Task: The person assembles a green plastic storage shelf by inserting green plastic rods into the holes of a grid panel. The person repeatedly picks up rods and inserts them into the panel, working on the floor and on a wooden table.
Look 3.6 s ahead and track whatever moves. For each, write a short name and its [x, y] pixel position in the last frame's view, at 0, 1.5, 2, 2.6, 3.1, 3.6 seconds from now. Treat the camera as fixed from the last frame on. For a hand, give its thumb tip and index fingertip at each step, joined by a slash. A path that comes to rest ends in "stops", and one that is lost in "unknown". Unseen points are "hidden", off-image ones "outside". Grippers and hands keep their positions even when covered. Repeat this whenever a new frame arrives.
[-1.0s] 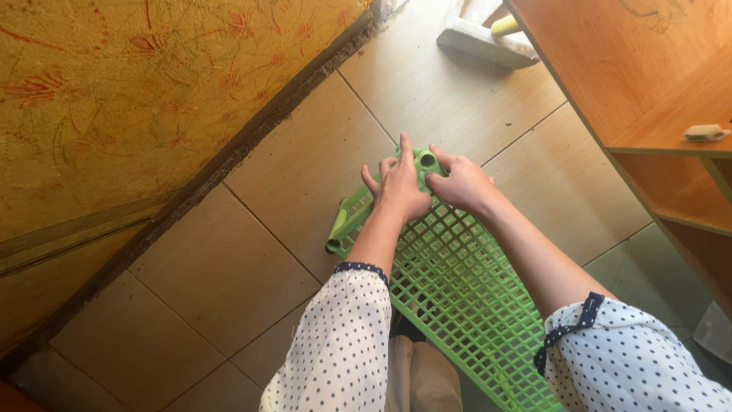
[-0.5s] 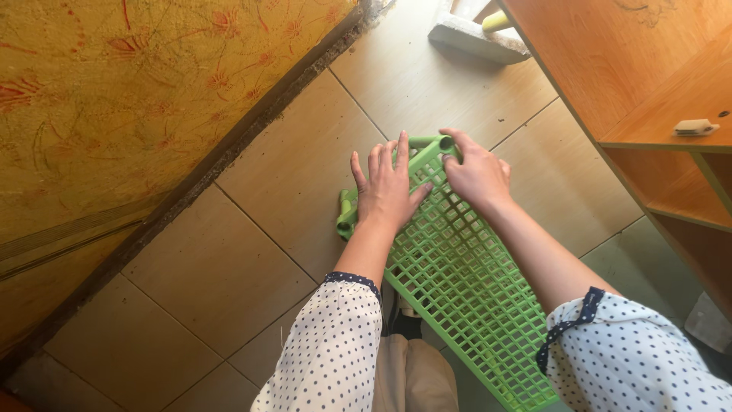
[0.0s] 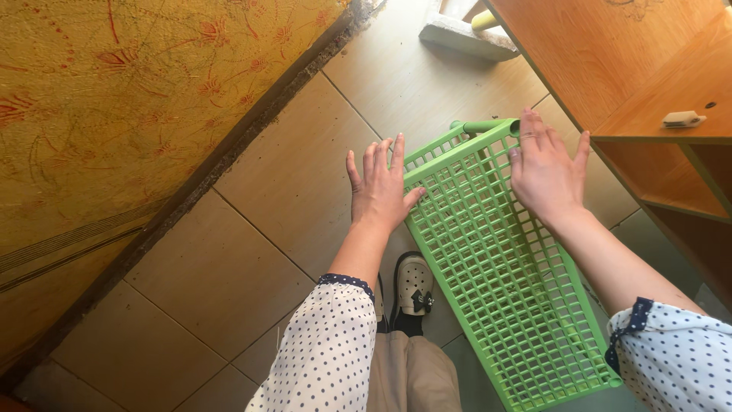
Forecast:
left hand: [424, 194]/[396, 135] [403, 198]/[386, 151] [402, 193]/[390, 158] [396, 187]/[385, 167] [400, 185]/[391, 184] [399, 191]/[399, 192]
right hand: [515, 152]/[531, 109] [406, 193]/[404, 151] [407, 193]/[404, 163] [413, 199]/[408, 174] stops

